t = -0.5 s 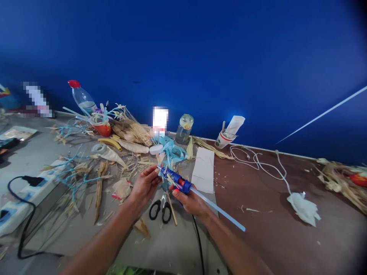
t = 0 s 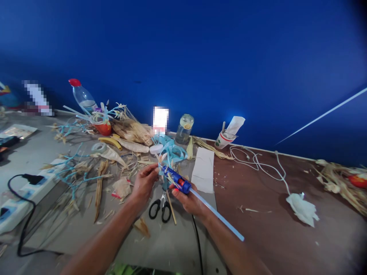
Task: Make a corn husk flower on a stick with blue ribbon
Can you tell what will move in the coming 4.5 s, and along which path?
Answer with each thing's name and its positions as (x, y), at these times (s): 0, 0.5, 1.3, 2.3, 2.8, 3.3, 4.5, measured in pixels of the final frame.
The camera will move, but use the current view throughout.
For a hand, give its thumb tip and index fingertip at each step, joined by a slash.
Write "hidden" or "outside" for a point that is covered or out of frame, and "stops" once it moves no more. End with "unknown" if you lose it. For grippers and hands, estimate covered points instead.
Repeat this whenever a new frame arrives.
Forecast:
blue hot glue gun: (177, 180) (176, 182) (187, 175) (203, 174) (193, 180) (180, 188) (177, 189)
left hand: (161, 170)/(161, 165) (160, 170)/(160, 165) (159, 169)/(158, 164) (159, 169)/(159, 167) (161, 170)/(159, 172) stops
right hand: (172, 191)/(171, 189) (172, 192)/(171, 189) (184, 186)/(186, 183) (203, 182)/(201, 179) unknown

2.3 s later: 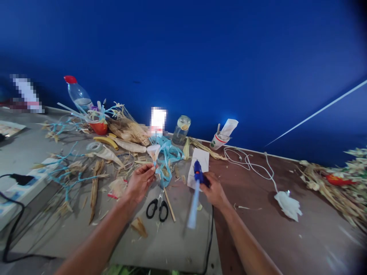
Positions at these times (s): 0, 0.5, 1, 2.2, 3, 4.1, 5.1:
blue hot glue gun: (199, 173) (190, 179) (178, 187) (175, 187) stops

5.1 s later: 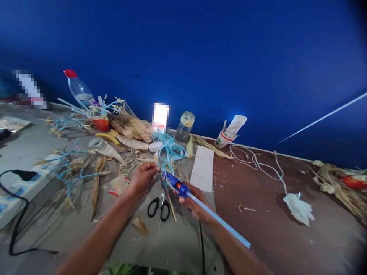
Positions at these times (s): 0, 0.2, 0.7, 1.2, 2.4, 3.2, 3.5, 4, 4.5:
blue hot glue gun: (177, 185) (176, 185) (178, 186) (177, 186) (203, 180) (200, 184) stops
thin wooden stick: (171, 206) (171, 206) (171, 206) (171, 206) (171, 206) (168, 192) (165, 163) (172, 174) (172, 174)
left hand: (161, 169)/(158, 171) (161, 169)/(159, 171) (162, 169)/(159, 171) (162, 169)/(158, 171) (162, 169)/(158, 171) (159, 165)/(155, 168) (157, 164)/(153, 166) (159, 166)/(155, 168) (160, 167)/(157, 170)
right hand: (180, 199)/(177, 196) (178, 198)/(177, 196) (179, 198)/(176, 195) (179, 199)/(177, 196) (202, 189)/(204, 182) (174, 196)/(170, 177) (178, 174)/(175, 163) (154, 238)/(155, 229) (164, 243)/(168, 233)

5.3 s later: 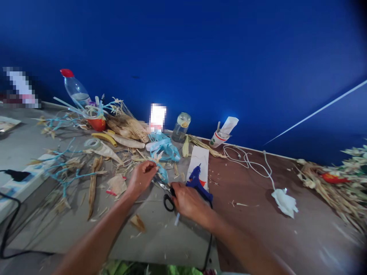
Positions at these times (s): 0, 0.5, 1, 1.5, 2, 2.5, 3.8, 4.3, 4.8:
black-handled scissors: (167, 194) (166, 194) (166, 196) (171, 193) (170, 194) (170, 192) (181, 207) (175, 200) (174, 199)
thin wooden stick: hidden hidden hidden (165, 167) (169, 166) (174, 164) stops
right hand: (176, 196)/(172, 188) (168, 189)/(168, 180) (165, 187)/(167, 179) (174, 173)/(171, 162) (179, 213)/(171, 190) (193, 184)/(186, 176) (187, 226)/(176, 209) (174, 206)/(168, 200) (172, 202)/(164, 200)

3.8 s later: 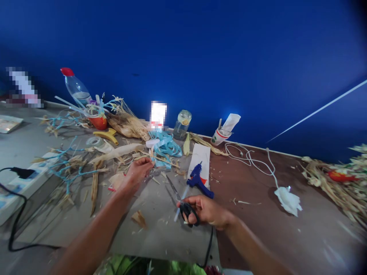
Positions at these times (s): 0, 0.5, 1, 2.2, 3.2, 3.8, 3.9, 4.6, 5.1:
black-handled scissors: (181, 205) (175, 197) (174, 196) (170, 192) stops
right hand: (187, 222)/(177, 206) (174, 203)/(168, 197) (172, 199)/(165, 197) (167, 196)/(162, 193) (171, 196)/(162, 192) (170, 198)/(165, 193) (169, 198)/(165, 192) (170, 198)/(163, 195) (171, 200)/(164, 197)

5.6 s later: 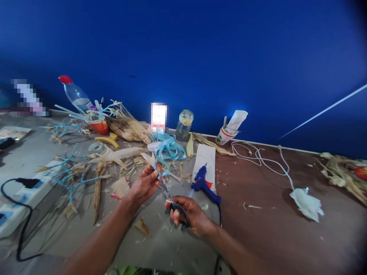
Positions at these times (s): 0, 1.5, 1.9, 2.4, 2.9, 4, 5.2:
black-handled scissors: (173, 203) (174, 200) (176, 202) (175, 205) (175, 209) (176, 213) (174, 207)
small corn husk flower: (150, 160) (152, 161) (153, 162) (154, 163) (155, 164) stops
left hand: (161, 172)/(158, 169) (161, 172)/(159, 171) (161, 173)/(159, 173) (162, 174)/(159, 175) (163, 176)/(160, 175) (163, 179)/(162, 179) (163, 175)/(163, 176)
right hand: (172, 213)/(166, 207) (174, 207)/(169, 203) (173, 211)/(171, 205) (174, 213)/(170, 210) (174, 221)/(170, 212) (177, 228)/(172, 218) (176, 223)/(167, 211)

